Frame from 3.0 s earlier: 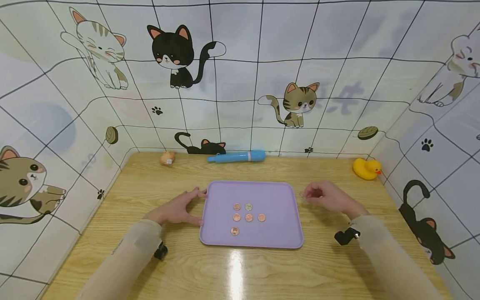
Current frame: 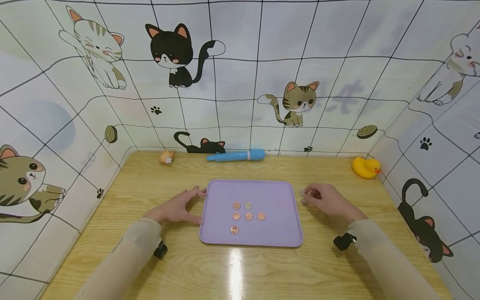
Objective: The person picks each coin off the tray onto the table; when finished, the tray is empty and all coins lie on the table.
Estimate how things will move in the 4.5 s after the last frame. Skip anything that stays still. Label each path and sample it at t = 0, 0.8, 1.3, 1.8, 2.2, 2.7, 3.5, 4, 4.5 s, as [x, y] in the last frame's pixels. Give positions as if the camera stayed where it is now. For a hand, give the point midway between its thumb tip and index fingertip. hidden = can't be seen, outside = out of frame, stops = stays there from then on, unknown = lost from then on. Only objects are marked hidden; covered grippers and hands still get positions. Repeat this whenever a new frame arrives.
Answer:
right hand: [307, 198] [271, 202] [253, 207] stops

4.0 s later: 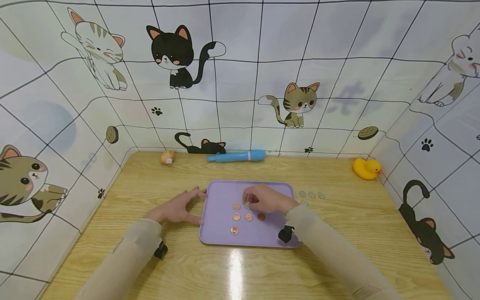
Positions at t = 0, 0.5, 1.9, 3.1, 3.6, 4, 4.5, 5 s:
silver coin: [247, 205] [249, 205] [288, 198] [314, 204] stops
right hand: [249, 206] [252, 206] [292, 198] [316, 205] stops

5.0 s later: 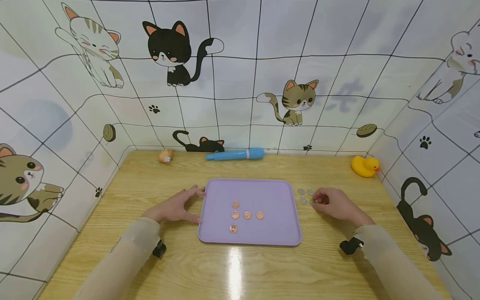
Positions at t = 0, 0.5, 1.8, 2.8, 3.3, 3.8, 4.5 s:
right hand: [316, 203] [316, 202] [268, 201] [237, 205] stops

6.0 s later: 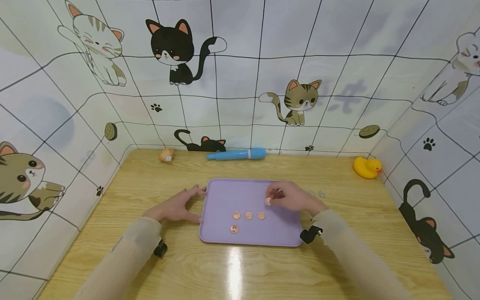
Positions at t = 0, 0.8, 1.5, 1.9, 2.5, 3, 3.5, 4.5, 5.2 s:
copper coin: [269, 201] [298, 198] [319, 203] [324, 203] stops
right hand: [271, 202] [300, 199] [321, 203] [326, 202] [327, 202] [327, 202] [326, 201] [268, 214] [264, 217]

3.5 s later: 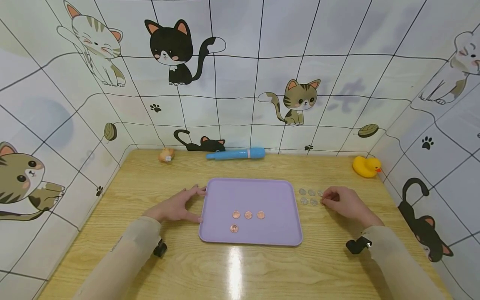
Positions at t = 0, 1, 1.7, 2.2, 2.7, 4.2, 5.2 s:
copper coin: [261, 214] [261, 214] [260, 214] [260, 215] [261, 215] [293, 202] [307, 211]
right hand: [325, 200] [268, 213] [263, 216] [264, 215] [264, 216] [296, 203] [311, 211]

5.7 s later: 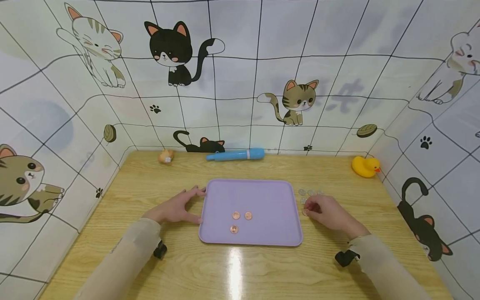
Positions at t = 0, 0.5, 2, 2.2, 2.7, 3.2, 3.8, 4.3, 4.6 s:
right hand: [308, 212] [308, 212] [308, 208] [304, 203] [271, 209] [250, 217] stops

